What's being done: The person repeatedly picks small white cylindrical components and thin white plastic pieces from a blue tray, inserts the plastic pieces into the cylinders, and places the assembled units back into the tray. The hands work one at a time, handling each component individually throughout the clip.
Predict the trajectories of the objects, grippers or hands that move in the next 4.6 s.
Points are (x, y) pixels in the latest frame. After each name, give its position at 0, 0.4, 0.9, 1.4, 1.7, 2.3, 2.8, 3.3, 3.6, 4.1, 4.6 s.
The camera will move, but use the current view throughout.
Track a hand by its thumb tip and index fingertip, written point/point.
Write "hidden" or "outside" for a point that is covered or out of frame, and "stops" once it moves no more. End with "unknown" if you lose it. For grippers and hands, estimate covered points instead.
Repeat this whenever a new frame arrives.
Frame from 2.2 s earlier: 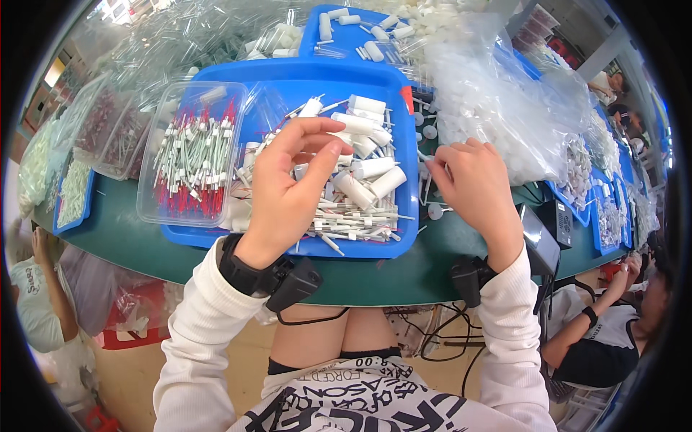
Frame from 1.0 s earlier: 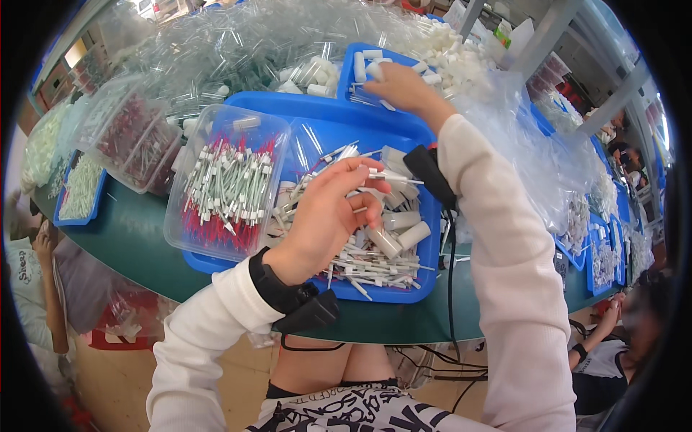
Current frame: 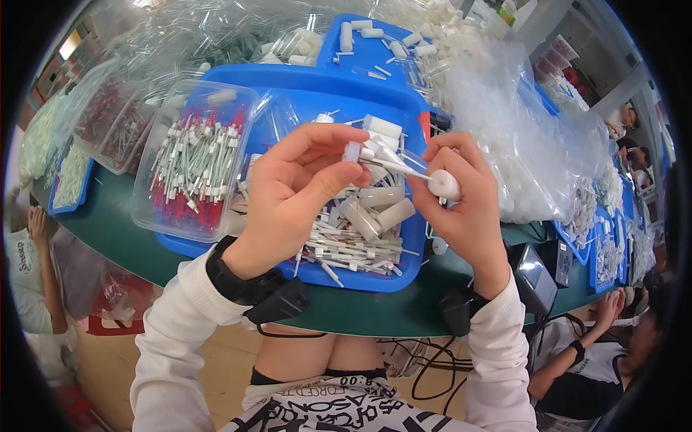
thin white rod assembly with round cap: (378, 161) (382, 175) (394, 204) (400, 205) (402, 222) (400, 187) (398, 193) (388, 184) (395, 192) (396, 197) (375, 174)
white cylinder: (443, 185) (435, 193) (433, 207) (438, 207) (432, 216) (459, 191) (451, 196) (436, 201) (439, 204) (435, 205) (421, 186)
left hand: (353, 169)/(360, 137) (363, 187)/(366, 149) (364, 210)/(388, 187) (373, 220)/(392, 189) (375, 227)/(398, 205) (369, 204)/(384, 165) (365, 205)/(383, 170) (361, 203)/(354, 168) (367, 212)/(366, 185) (369, 219)/(372, 195) (360, 199)/(350, 171)
right hand: (421, 186)/(433, 175) (415, 195)/(429, 189) (422, 217)/(430, 200) (414, 211)/(422, 181) (402, 212)/(416, 174) (427, 197)/(437, 149) (434, 205)/(435, 183) (414, 215)/(418, 196) (426, 212)/(429, 195) (411, 224)/(418, 190) (427, 205)/(432, 146)

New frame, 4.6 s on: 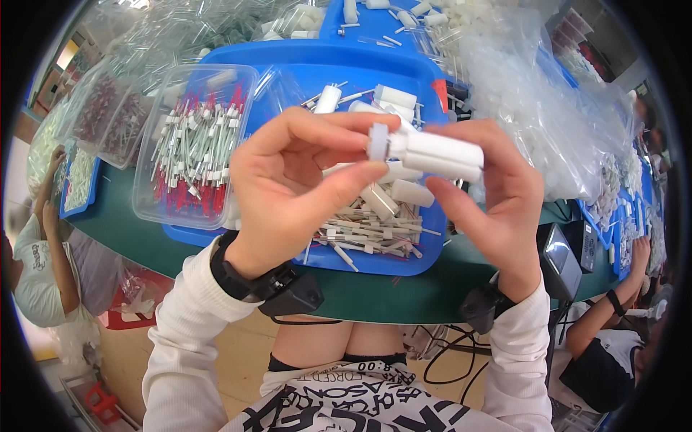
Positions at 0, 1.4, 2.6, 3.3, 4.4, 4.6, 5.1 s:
thin white rod assembly with round cap: (387, 144) (357, 139) (351, 157) (354, 157) (380, 165) (376, 148) (380, 155)
white cylinder: (441, 156) (393, 142) (388, 159) (386, 165) (413, 172) (411, 160) (415, 170)
clear plastic sleeve: hidden hidden (440, 166) (420, 168) (416, 173) (413, 160) (417, 171)
left hand: (371, 173)/(357, 141) (372, 162)/(372, 116) (374, 158)/(380, 147) (373, 173)/(383, 147) (361, 178)/(383, 149) (371, 166)/(373, 130) (368, 179)/(379, 142)
right hand: (448, 180)/(451, 112) (435, 169)/(438, 129) (420, 179)/(435, 145) (406, 191)/(412, 151) (411, 189)/(419, 150) (416, 176)/(424, 135) (421, 187)/(430, 152)

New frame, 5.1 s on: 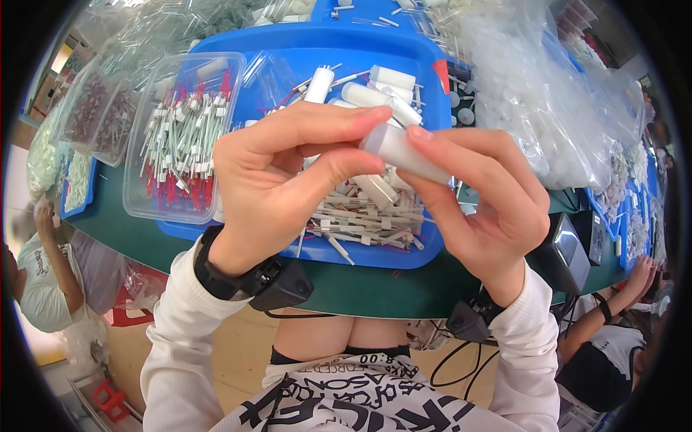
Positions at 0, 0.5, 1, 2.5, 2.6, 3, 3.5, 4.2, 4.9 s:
thin white rod assembly with round cap: (374, 138) (389, 152) (390, 150) (398, 134) (398, 134) (498, 127) (486, 126) (450, 160) (375, 139)
white cylinder: (413, 154) (429, 158) (431, 160) (420, 154) (414, 150) (487, 150) (474, 149) (450, 185) (415, 138)
clear plastic sleeve: (415, 156) (430, 158) (432, 160) (420, 154) (414, 150) (487, 150) (474, 149) (450, 185) (415, 138)
left hand: (362, 165)/(372, 124) (367, 171)/(378, 137) (377, 177)/(381, 132) (380, 161)/(392, 107) (385, 164)/(391, 95) (359, 136)/(362, 71) (359, 139)/(372, 97) (375, 164)/(386, 117) (371, 159)/(376, 122)
right hand: (421, 173)/(429, 133) (413, 179)/(419, 128) (412, 175)/(425, 125) (406, 161)/(418, 124) (404, 164)/(413, 126) (509, 111)/(495, 160) (504, 108)/(469, 150) (464, 126)/(443, 192) (452, 146)/(452, 127)

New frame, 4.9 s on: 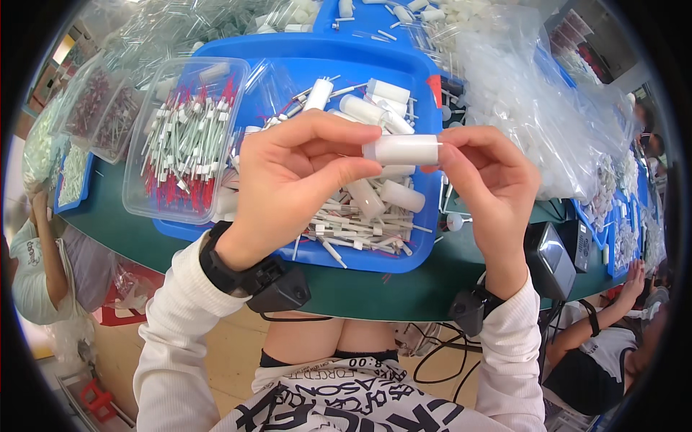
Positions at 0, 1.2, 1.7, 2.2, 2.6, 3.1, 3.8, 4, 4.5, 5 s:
white cylinder: (408, 150) (332, 118) (332, 118) (332, 118) (332, 118) (332, 118) hidden hidden hidden hidden
clear plastic sleeve: (408, 150) (332, 118) (332, 118) (332, 118) (332, 118) (332, 118) hidden hidden hidden hidden
thin white rod assembly with round cap: hidden hidden (304, 70) (311, 77) (325, 66) (338, 82) (380, 133) (389, 144) (394, 153) (374, 128)
white cylinder: hidden hidden hidden hidden (374, 13) (454, 69) (450, 155) (439, 157) (444, 158) (448, 128)
left hand: (367, 169)/(372, 134) (346, 120)/(378, 115) (282, 86)/(295, 72) (281, 95)/(296, 79) (300, 86)/(299, 65) (313, 101)/(315, 68) (348, 150)/(357, 112) (354, 162)/(367, 128) (363, 176)/(373, 156) (353, 152)/(328, 72)
right hand: (442, 158)/(443, 140) (493, 101)/(498, 83) (399, 12)/outside outside/(373, 2) (371, 40)/(379, 27) (435, 94)/(449, 75) (434, 162)/(451, 144) (433, 169)/(447, 147) (428, 170)/(442, 136) (464, 153)/(452, 108)

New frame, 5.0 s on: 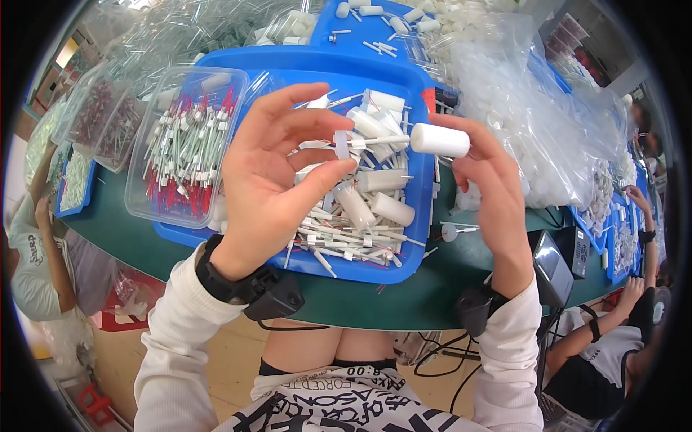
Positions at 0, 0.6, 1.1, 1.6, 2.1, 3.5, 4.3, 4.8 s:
thin white rod assembly with round cap: (365, 143) (374, 161) (376, 172) (369, 173) (370, 168) (372, 187) (334, 173) (356, 177)
white cylinder: (440, 140) (445, 162) (440, 175) (411, 172) (418, 166) (408, 187) (375, 172) (377, 187)
clear plastic sleeve: hidden hidden hidden hidden hidden hidden (434, 181) (416, 195)
left hand: (345, 166)/(321, 89) (346, 182)/(345, 136) (350, 192)/(353, 157) (354, 194)/(354, 165) (353, 190)/(353, 153) (365, 207)/(366, 177) (354, 185)/(356, 158) (354, 193)/(358, 171)
right hand: (456, 165)/(443, 120) (447, 182)/(443, 148) (444, 203)/(437, 167) (434, 193)/(432, 157) (435, 193)/(436, 158) (418, 209)/(419, 172) (424, 193)/(420, 157) (409, 204)/(403, 169)

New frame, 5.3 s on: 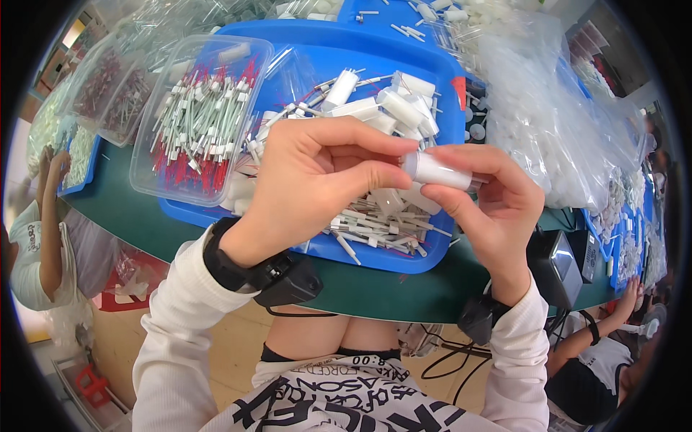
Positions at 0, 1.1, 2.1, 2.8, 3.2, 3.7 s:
thin white rod assembly with round cap: (409, 164) (417, 159) (414, 177) (436, 173) (522, 174) (520, 166)
white cylinder: (441, 173) (451, 168) (445, 185) (443, 183) (512, 187) (511, 180)
clear plastic sleeve: (446, 174) (452, 168) (446, 185) (443, 183) (512, 187) (511, 180)
left hand: (394, 177)/(406, 146) (394, 176)/(413, 142) (393, 202)/(406, 166) (401, 193)/(411, 126) (394, 170)/(398, 115) (391, 168)/(395, 117)
right hand: (434, 192)/(442, 154) (442, 180)/(453, 145) (448, 190)/(449, 169) (430, 214)/(439, 169) (533, 155)/(512, 213) (527, 154)/(517, 206)

